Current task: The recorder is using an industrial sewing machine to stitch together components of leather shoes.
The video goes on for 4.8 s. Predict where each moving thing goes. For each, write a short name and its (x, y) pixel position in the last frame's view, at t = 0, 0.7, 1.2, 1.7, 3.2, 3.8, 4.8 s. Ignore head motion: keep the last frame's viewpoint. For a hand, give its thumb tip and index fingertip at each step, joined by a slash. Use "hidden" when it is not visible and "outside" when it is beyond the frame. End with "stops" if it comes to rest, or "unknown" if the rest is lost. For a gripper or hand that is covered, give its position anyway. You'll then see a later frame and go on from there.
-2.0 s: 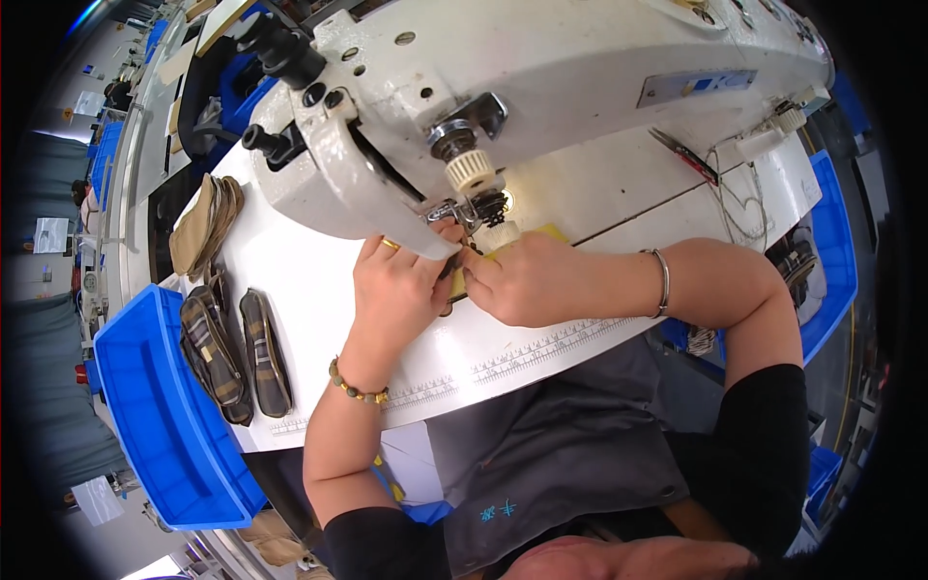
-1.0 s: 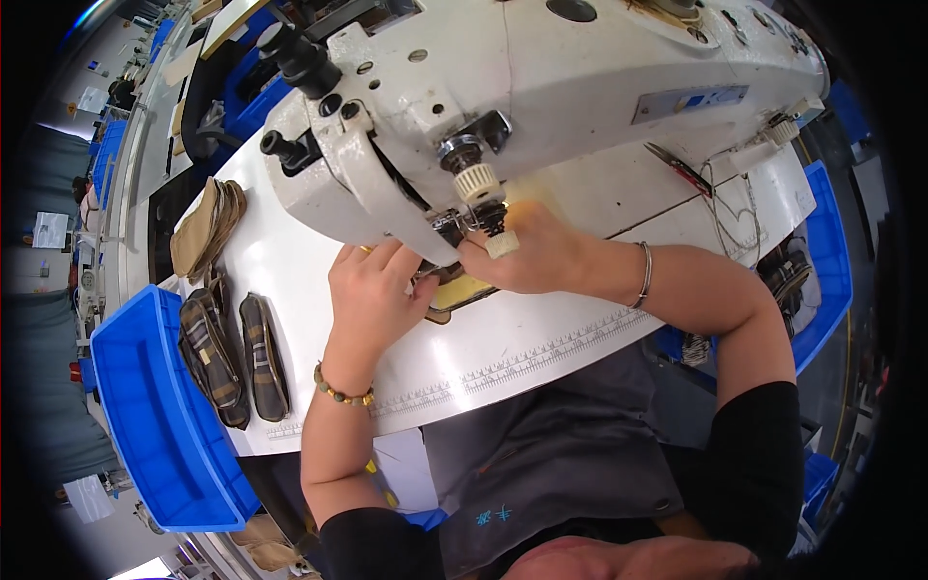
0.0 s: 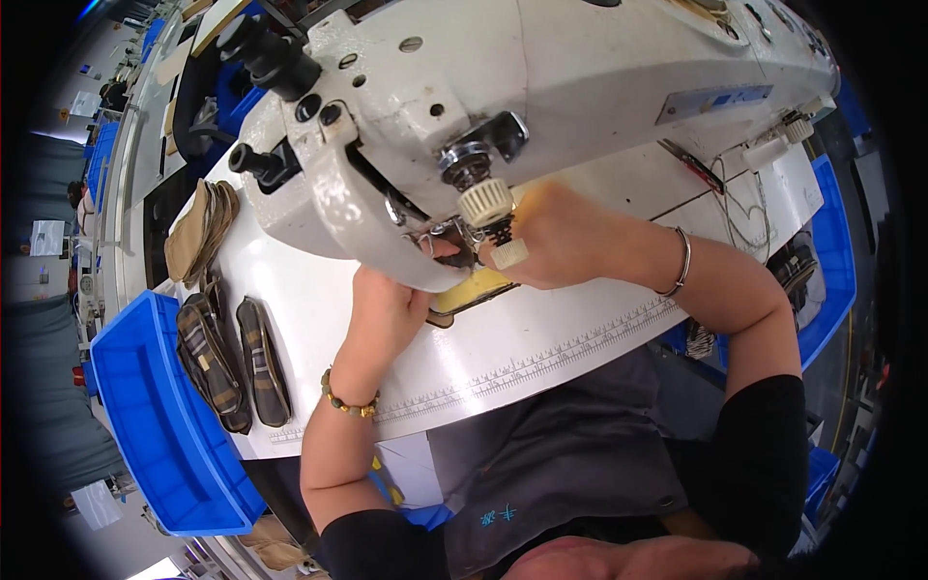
plaid fabric piece with tan lining: (455, 257) (451, 257) (444, 246) (438, 247) (442, 243) (439, 243) (324, 266)
left hand: (446, 269)/(444, 251) (446, 276)/(444, 254) (433, 251)/(431, 238) (440, 237)/(419, 249) (428, 234)/(418, 223) (433, 232)/(411, 229) (432, 238)/(406, 216)
right hand: (511, 257)/(521, 251) (507, 272)/(511, 269) (501, 259)/(507, 254) (494, 262)/(514, 251) (492, 245)/(498, 239) (498, 247)/(508, 244) (493, 272)/(491, 267)

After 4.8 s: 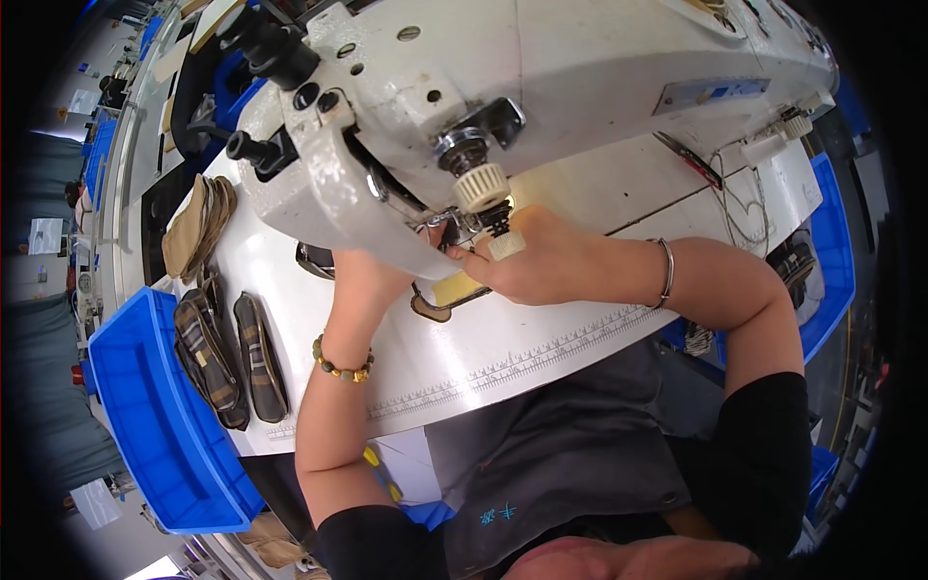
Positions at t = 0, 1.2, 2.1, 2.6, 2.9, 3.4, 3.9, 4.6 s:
plaid fabric piece with tan lining: (322, 260) (331, 279) (337, 277) (337, 277) (332, 278) (373, 270) (405, 282) (356, 294)
left hand: (431, 232)/(405, 210) (428, 269)/(435, 245) (422, 262)/(447, 232) (427, 270)/(434, 255) (421, 260)/(430, 243) (391, 251)/(406, 235) (425, 257)/(435, 239) (431, 259)/(446, 235)
right hand: (491, 267)/(490, 261) (493, 268)/(493, 263) (491, 268)/(487, 263) (496, 269)/(480, 267) (496, 264)/(489, 259) (480, 251)/(454, 235) (474, 274)/(474, 267) (485, 292)/(494, 283)

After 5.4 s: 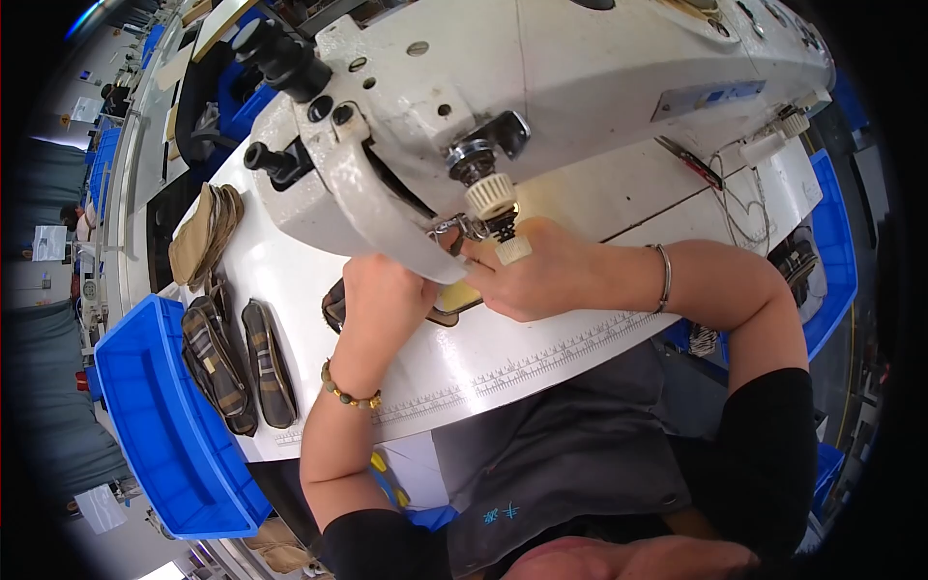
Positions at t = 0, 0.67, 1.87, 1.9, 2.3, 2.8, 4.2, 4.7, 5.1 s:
plaid fabric piece with tan lining: (355, 297) (440, 267) (426, 332) (426, 333) (424, 333) (445, 319) (462, 310) (468, 295) (462, 290)
left hand: (440, 261)/(450, 239) (426, 263)/(443, 241) (428, 259)/(436, 243) (431, 258)/(438, 243) (430, 268)/(441, 248) (428, 259)/(438, 238) (439, 301)/(452, 278) (456, 333)/(476, 303) (469, 330)/(487, 304)
right hand: (487, 288)/(495, 277) (493, 279)/(496, 274) (495, 280)/(497, 276) (495, 281)/(497, 277) (495, 281)/(497, 277) (497, 269)/(493, 262) (508, 344)/(518, 332) (515, 359)/(514, 336) (524, 356)/(522, 335)

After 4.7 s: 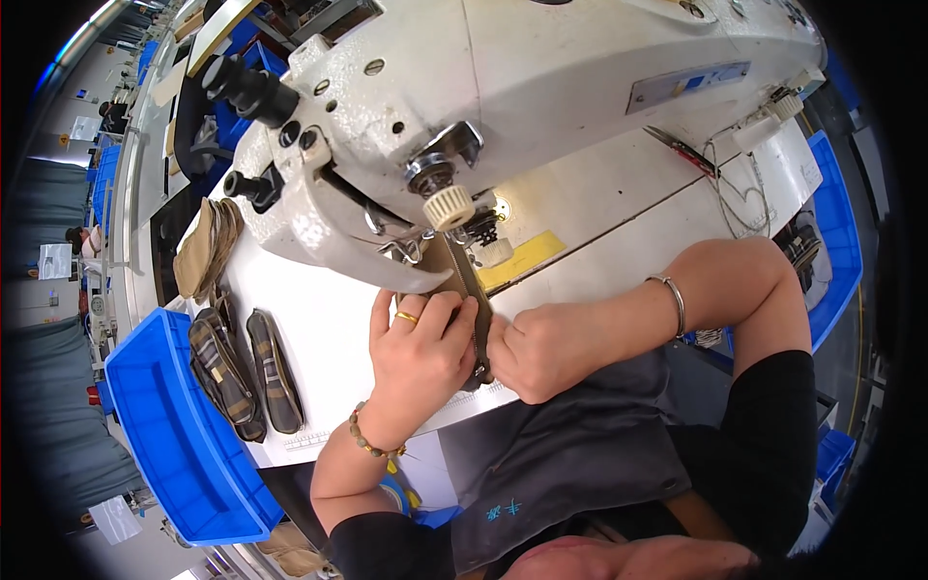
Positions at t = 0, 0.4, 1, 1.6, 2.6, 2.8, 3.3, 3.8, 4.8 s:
plaid fabric piece with tan lining: (464, 297) (458, 292) (456, 291) (434, 261) (436, 260) (430, 256) (433, 258) (433, 253) (434, 250)
left hand: (453, 335)/(471, 305) (467, 331)/(483, 305) (441, 278)/(455, 258) (459, 307)/(471, 278) (430, 291)/(436, 258) (432, 298)/(441, 264) (436, 284)/(440, 261) (443, 293)/(459, 256) (437, 285)/(438, 271)
right hand: (514, 358)/(512, 336) (522, 355)/(519, 335) (497, 309)/(498, 297) (515, 335)/(503, 313) (491, 302)/(490, 287) (493, 302)/(487, 287) (488, 298)/(484, 287) (489, 300)/(484, 288) (499, 305)/(478, 290)

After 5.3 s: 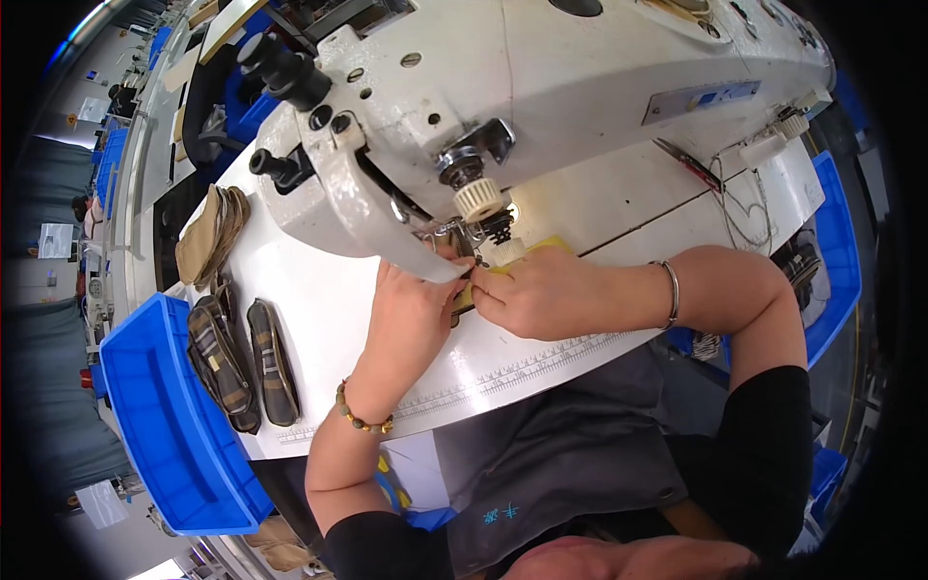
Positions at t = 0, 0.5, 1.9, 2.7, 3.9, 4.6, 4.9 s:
plaid fabric piece with tan lining: (452, 249) (450, 254) (452, 260) (388, 263) (348, 280) (336, 268) (340, 266)
left hand: (456, 289)/(465, 265) (441, 257)/(445, 240) (439, 287)/(433, 252) (424, 268)/(438, 244) (433, 268)/(441, 249) (419, 260)/(430, 245) (408, 256)/(419, 238)
right hand: (503, 307)/(486, 293) (495, 281)/(497, 276) (510, 260)/(515, 255) (501, 272)/(511, 264) (501, 243)/(507, 237) (491, 253)/(475, 245) (495, 253)/(474, 243)

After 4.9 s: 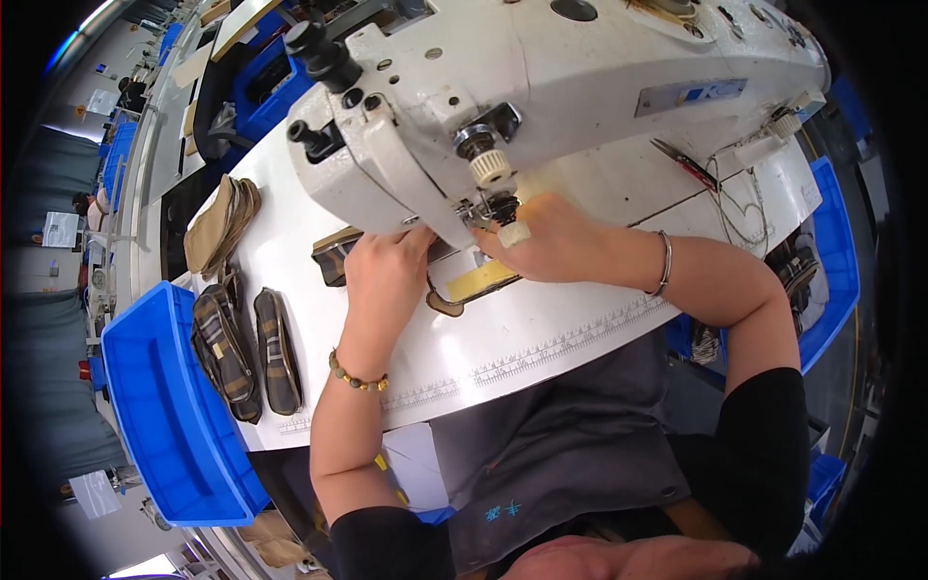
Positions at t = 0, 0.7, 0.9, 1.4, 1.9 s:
plaid fabric piece with tan lining: (351, 255) (630, 255) hidden hidden hidden
left hand: (417, 248)/(428, 231) (512, 389)/(516, 386) (338, 329)/(329, 312) (229, 200)/(227, 198) (253, 221)/(220, 185)
right hand: (501, 247)/(481, 238) (709, 283)/(702, 255) (844, 304)/(842, 295) (824, 292)/(836, 285) (802, 240)/(806, 220)

